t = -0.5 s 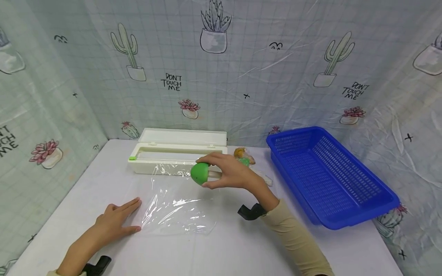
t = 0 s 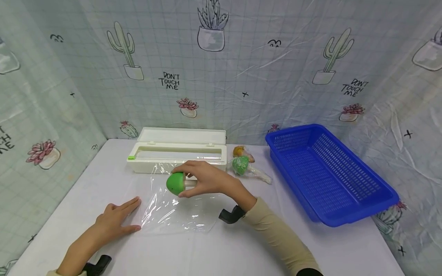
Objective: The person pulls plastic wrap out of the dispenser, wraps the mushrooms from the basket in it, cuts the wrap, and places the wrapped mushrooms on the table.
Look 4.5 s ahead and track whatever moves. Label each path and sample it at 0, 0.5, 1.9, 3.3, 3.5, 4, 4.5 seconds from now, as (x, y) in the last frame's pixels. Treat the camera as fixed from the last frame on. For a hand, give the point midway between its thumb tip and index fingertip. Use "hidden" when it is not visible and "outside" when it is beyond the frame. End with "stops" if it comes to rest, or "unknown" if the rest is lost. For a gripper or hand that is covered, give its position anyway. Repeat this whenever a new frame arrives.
green-capped toy mushroom: (180, 183) (162, 198) (164, 200) (168, 196) (169, 194) (172, 192) (171, 189)
clear plastic wrap sheet: (180, 205) (180, 205) (168, 211) (176, 191) (177, 188) (180, 186) (179, 183)
left hand: (138, 215) (137, 215) (127, 228) (161, 185) (161, 182) (160, 178) (160, 177)
right hand: (174, 185) (158, 202) (161, 203) (170, 190) (179, 195) (201, 209) (194, 180)

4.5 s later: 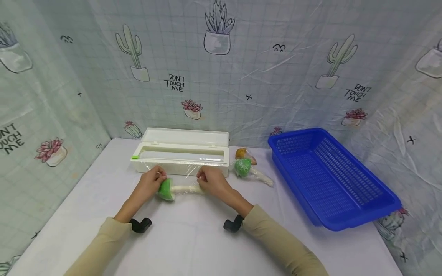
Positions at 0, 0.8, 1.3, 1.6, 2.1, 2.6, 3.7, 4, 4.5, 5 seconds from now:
green-capped toy mushroom: (174, 189) (174, 195) (172, 204) (173, 200) (174, 192) (178, 187) (171, 179) (173, 179) (173, 177) (169, 182)
clear plastic wrap sheet: (182, 182) (180, 185) (184, 187) (183, 186) (180, 185) (185, 181) (175, 176) (175, 177) (175, 176) (181, 183)
left hand: (163, 177) (155, 181) (160, 203) (160, 193) (163, 182) (168, 176) (156, 169) (134, 156) (139, 156) (139, 155)
right hand: (197, 180) (192, 199) (189, 207) (189, 202) (189, 195) (192, 194) (173, 181) (175, 181) (177, 178) (158, 164)

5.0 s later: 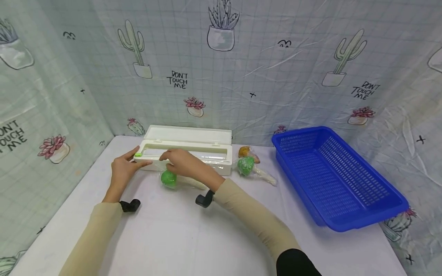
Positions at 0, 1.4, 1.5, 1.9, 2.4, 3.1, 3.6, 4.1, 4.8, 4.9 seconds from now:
green sliding cutter of the wrap dispenser: (138, 154) (139, 154) (139, 154) (140, 155) (143, 155) (163, 157) (191, 159) (207, 160) (227, 162) (227, 162)
right hand: (161, 162) (137, 156) (138, 157) (139, 156) (143, 157) (161, 158) (191, 160) (208, 163) (228, 165) (227, 165)

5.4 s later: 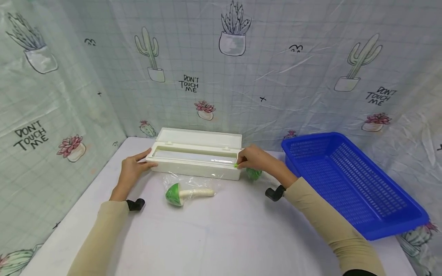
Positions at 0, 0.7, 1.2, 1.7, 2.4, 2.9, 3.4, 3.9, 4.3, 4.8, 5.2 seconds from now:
green-capped toy mushroom: (183, 194) (172, 193) (172, 187) (174, 185) (176, 187) (176, 183) (177, 183) (180, 181) (180, 182) (184, 177) (190, 174)
clear plastic wrap sheet: (191, 187) (174, 182) (178, 187) (180, 187) (189, 183) (182, 183) (181, 183) (184, 181) (187, 180) (189, 175) (194, 173)
left hand: (151, 156) (150, 161) (159, 173) (173, 197) (173, 197) (182, 180) (180, 179) (178, 181) (177, 180) (178, 173) (180, 177)
right hand: (237, 168) (186, 191) (174, 189) (178, 183) (190, 173) (185, 185) (181, 187) (189, 179) (204, 185) (201, 179) (210, 171)

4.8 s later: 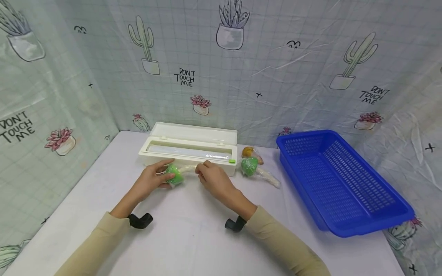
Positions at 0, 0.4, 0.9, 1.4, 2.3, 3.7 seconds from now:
green-capped toy mushroom: (181, 172) (187, 171) (189, 168) (192, 181) (192, 181) (213, 183)
clear plastic wrap sheet: (184, 171) (190, 169) (192, 169) (195, 183) (195, 183) (217, 183)
left hand: (172, 168) (175, 172) (174, 164) (180, 176) (178, 177) (201, 181)
right hand: (196, 175) (205, 167) (207, 173) (209, 185) (211, 189) (236, 186)

